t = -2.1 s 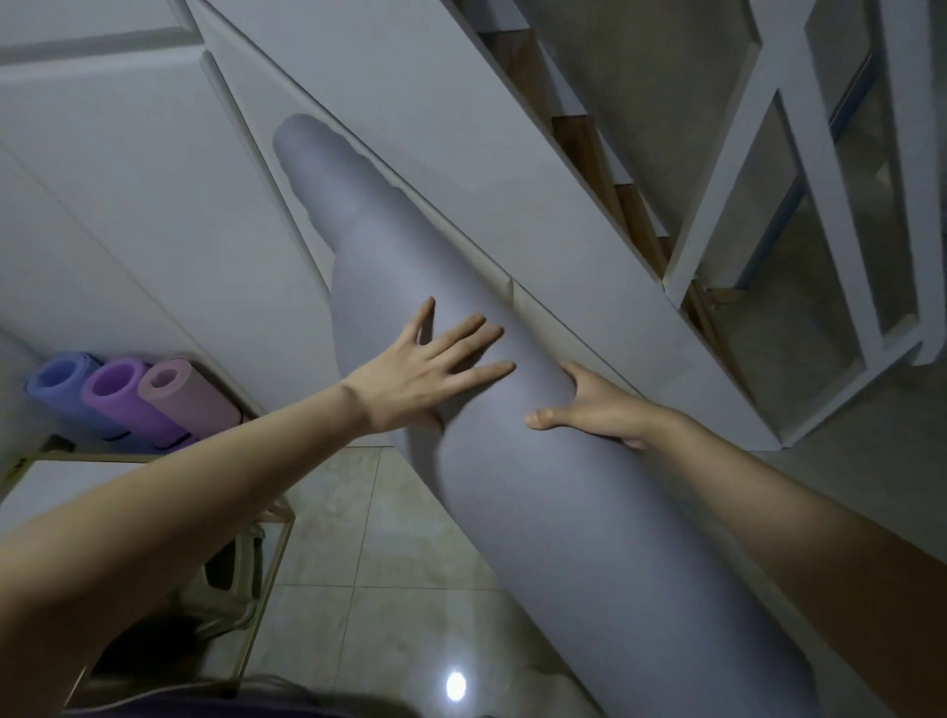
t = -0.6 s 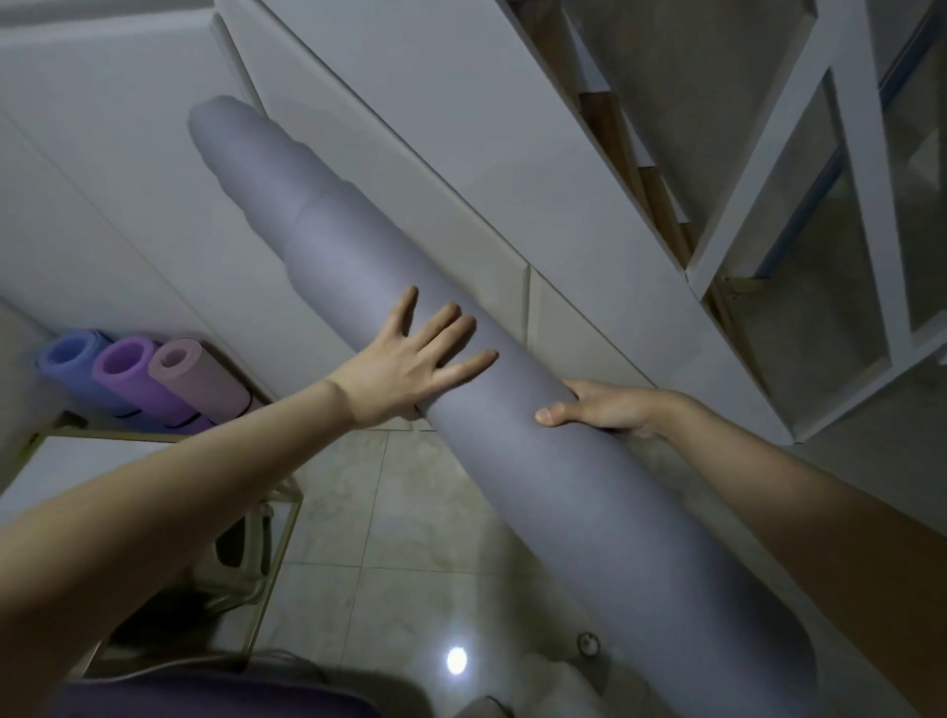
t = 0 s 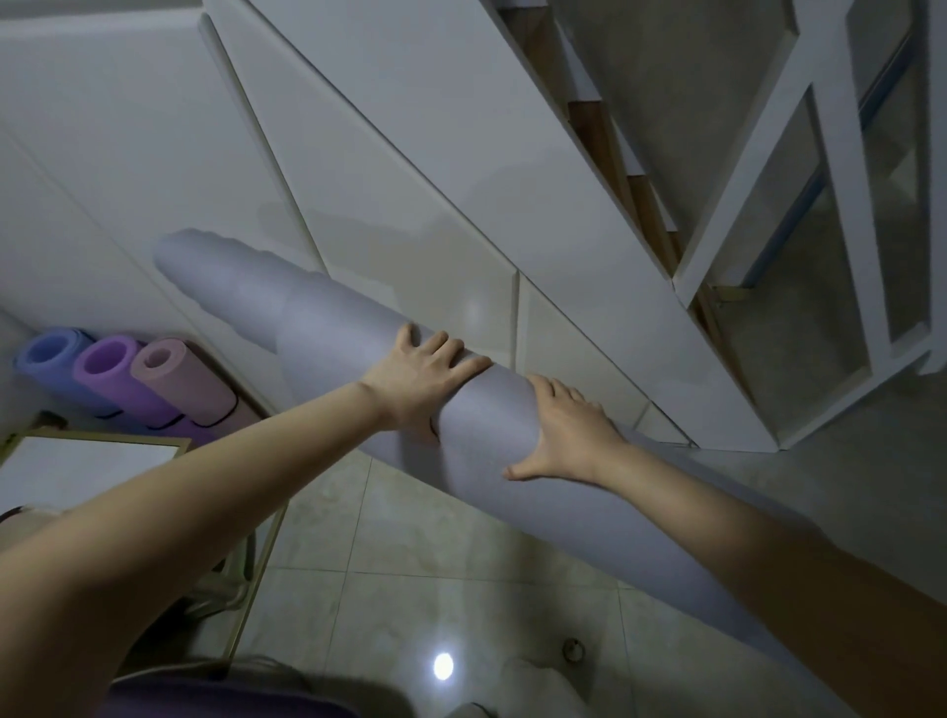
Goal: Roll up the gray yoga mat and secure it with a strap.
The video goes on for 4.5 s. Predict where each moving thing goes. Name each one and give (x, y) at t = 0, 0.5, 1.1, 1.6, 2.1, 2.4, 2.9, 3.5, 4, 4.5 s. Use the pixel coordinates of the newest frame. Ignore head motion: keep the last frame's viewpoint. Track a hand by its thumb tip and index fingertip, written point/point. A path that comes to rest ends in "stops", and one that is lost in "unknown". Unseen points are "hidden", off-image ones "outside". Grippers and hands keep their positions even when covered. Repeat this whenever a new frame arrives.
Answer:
gray yoga mat: (481, 426) (484, 397) (439, 376) (439, 357) (413, 397) (402, 440) (393, 502) (418, 522) (442, 525) (446, 539)
left hand: (434, 437)/(481, 353) (429, 367)/(398, 347) (408, 308)/(358, 317) (450, 396)/(420, 362) (395, 470)/(400, 417) (358, 453)/(386, 448) (355, 512)/(377, 506) (383, 526)/(396, 522) (412, 504)/(422, 515) (422, 531)/(415, 530)
right hand: (501, 471)/(530, 375) (506, 423)/(540, 366) (488, 458)/(498, 384) (440, 249)/(478, 246) (457, 358)/(453, 370) (444, 419)/(440, 421) (417, 462)/(410, 471) (443, 487)/(437, 488) (462, 494)/(456, 500) (449, 517)/(463, 512)

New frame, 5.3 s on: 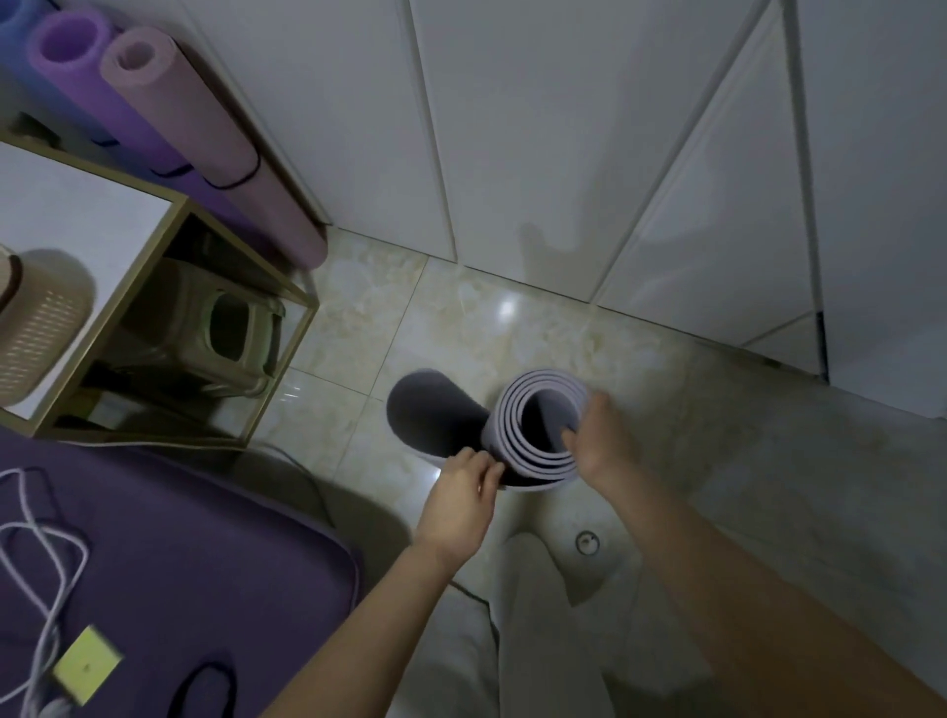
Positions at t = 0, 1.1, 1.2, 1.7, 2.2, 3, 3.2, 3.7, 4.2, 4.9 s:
gray yoga mat: (521, 434) (491, 479) (497, 475) (499, 474) (503, 462) (500, 456) (501, 446) (502, 464) (451, 480) (283, 532)
left hand: (494, 460)/(495, 478) (451, 418)/(462, 429) (472, 417)/(475, 422) (480, 445)/(479, 389) (474, 434)/(479, 383) (473, 445)/(456, 383) (480, 431)/(455, 367) (474, 447)/(464, 414) (415, 466)/(410, 414) (199, 685)/(206, 644)
right hand: (563, 425)/(587, 400) (532, 443)/(513, 406) (536, 444)/(523, 406) (493, 443)/(500, 399) (525, 398)/(509, 397) (491, 424)/(509, 386) (497, 414)/(515, 388) (496, 436)/(483, 375) (449, 438)/(455, 412) (288, 561)/(271, 522)

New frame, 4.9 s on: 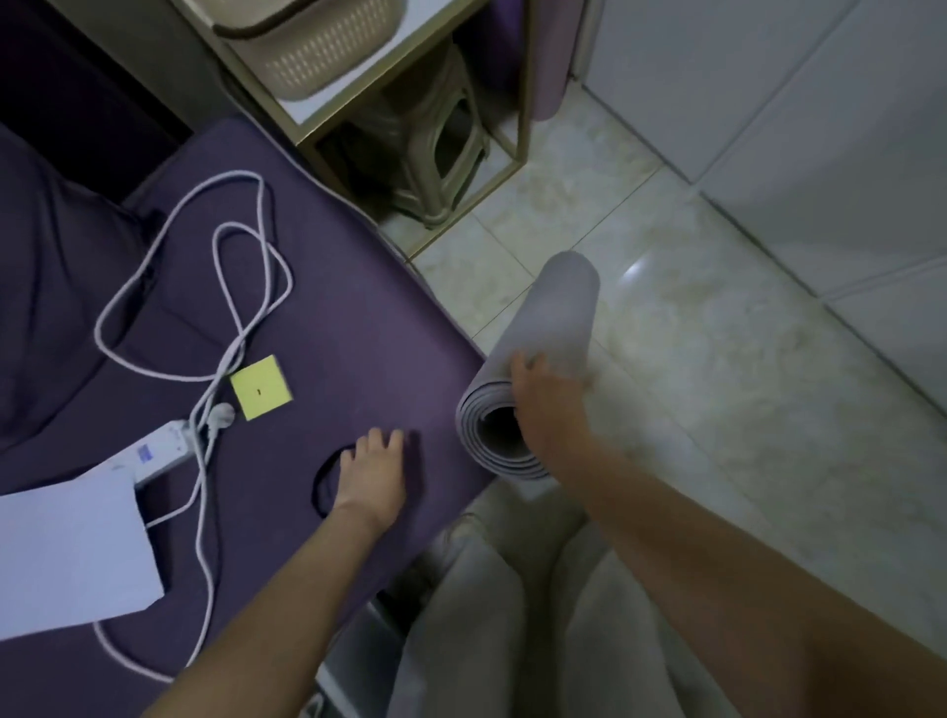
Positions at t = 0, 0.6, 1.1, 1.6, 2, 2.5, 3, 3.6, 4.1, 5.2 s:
gray yoga mat: (533, 363) (512, 371) (518, 375) (584, 379) (659, 383) (698, 345) (692, 328) (706, 329) (699, 328) (743, 291)
black elastic strap: (333, 478) (340, 482) (385, 440) (530, 310) (637, 276) (708, 263) (738, 284) (731, 290) (717, 277) (712, 271)
left hand: (389, 460)/(397, 428) (390, 488)/(386, 460) (418, 456)/(419, 440) (561, 374)/(557, 327) (642, 347)/(655, 306) (690, 310)/(714, 281) (686, 297)/(722, 246) (708, 291)/(733, 257) (736, 263)/(731, 254) (720, 317)/(685, 270)
right hand: (529, 394)/(522, 347) (520, 386)/(516, 355) (531, 394)/(529, 363) (604, 361)/(618, 318) (671, 346)/(692, 310) (741, 269)/(736, 275) (777, 275)/(758, 291) (740, 303)/(759, 287) (741, 290)/(755, 270) (791, 253)/(805, 258)

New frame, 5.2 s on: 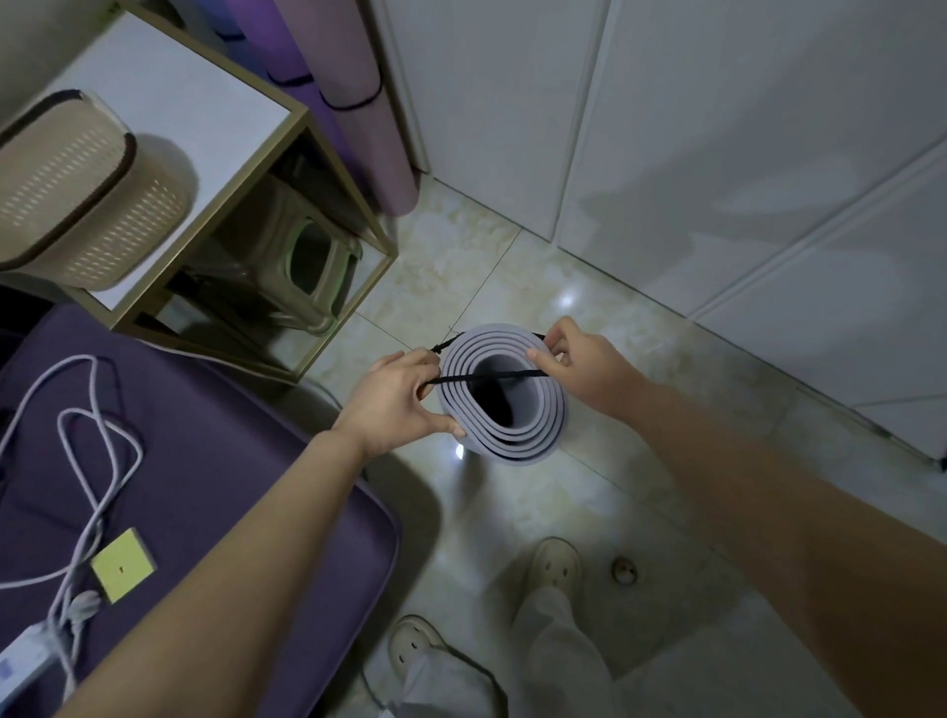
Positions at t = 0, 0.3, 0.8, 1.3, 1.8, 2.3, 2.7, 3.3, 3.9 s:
gray yoga mat: (502, 394) (503, 384) (485, 373) (462, 349) (452, 331) (440, 338) (434, 340) (435, 376) (447, 394)
black elastic strap: (481, 376) (482, 380) (463, 379) (484, 337) (471, 326) (458, 335) (453, 350) (432, 372) (441, 354)
left hand: (473, 430)/(450, 384) (475, 414)/(443, 408) (437, 404)/(439, 384) (437, 398)/(452, 386) (439, 367)/(428, 393) (416, 380)/(415, 343) (413, 401)/(394, 368) (361, 400)/(384, 377) (379, 356)/(399, 357)
right hand: (528, 354)/(549, 351) (518, 339)/(543, 322) (496, 321)/(520, 301) (492, 301)/(518, 292) (491, 314)/(521, 313) (481, 325)/(514, 319) (477, 327)/(507, 323) (474, 385)/(485, 373) (482, 402)/(496, 377)

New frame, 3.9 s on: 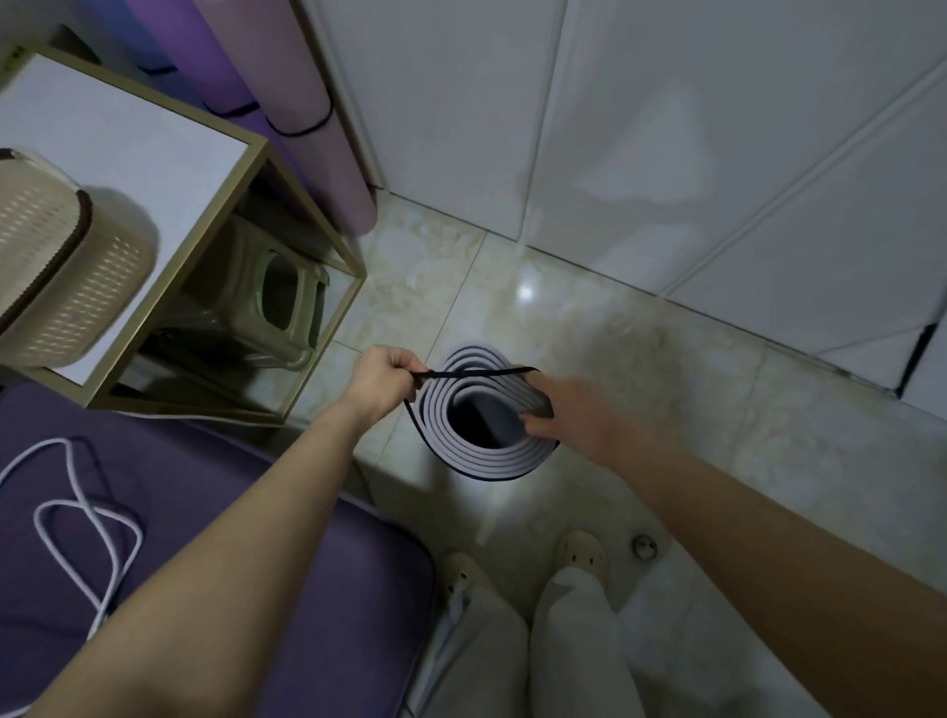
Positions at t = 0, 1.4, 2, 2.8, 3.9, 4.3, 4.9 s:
gray yoga mat: (485, 415) (508, 421) (518, 390) (451, 342) stops
black elastic strap: (466, 375) (461, 381) (476, 431) (461, 380) (434, 381) (437, 377) (439, 328)
left hand: (401, 386)/(426, 385) (456, 368)/(476, 355) (457, 420)/(464, 419) (413, 348)/(412, 323) (380, 339)/(398, 332) (384, 318)/(382, 292) (378, 294)/(390, 300)
right hand: (518, 415)/(524, 387) (543, 393)/(530, 348) (553, 360)/(560, 334) (525, 331)/(539, 324) (494, 348)/(496, 349) (505, 328)/(504, 328) (495, 300)/(500, 295)

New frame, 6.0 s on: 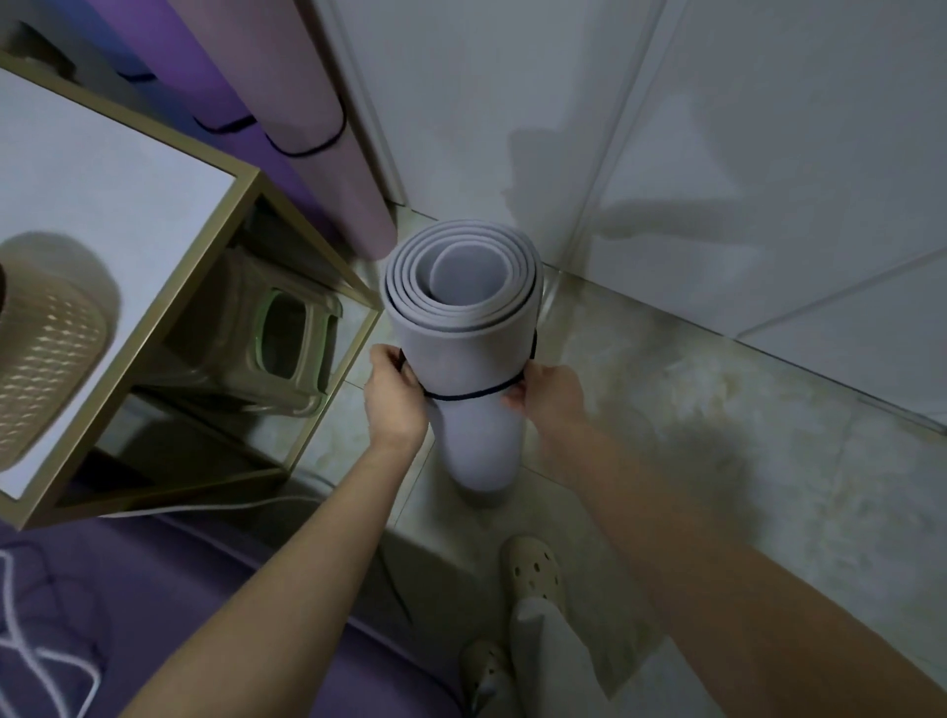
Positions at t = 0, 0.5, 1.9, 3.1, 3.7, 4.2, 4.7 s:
black elastic strap: (469, 395) (480, 401) (498, 378) (505, 432) (506, 412) (508, 433) (505, 454)
left hand: (406, 359)/(407, 358) (417, 362)/(432, 336) (430, 363)/(444, 322) (458, 394)/(465, 378) (454, 347)/(466, 362) (457, 398)/(457, 393) (454, 377)/(460, 384)
right hand: (521, 370)/(515, 390) (539, 378)/(537, 380) (551, 361)/(541, 378) (560, 406)/(562, 415) (557, 403)/(562, 405) (565, 409)/(569, 411) (560, 427)/(563, 428)

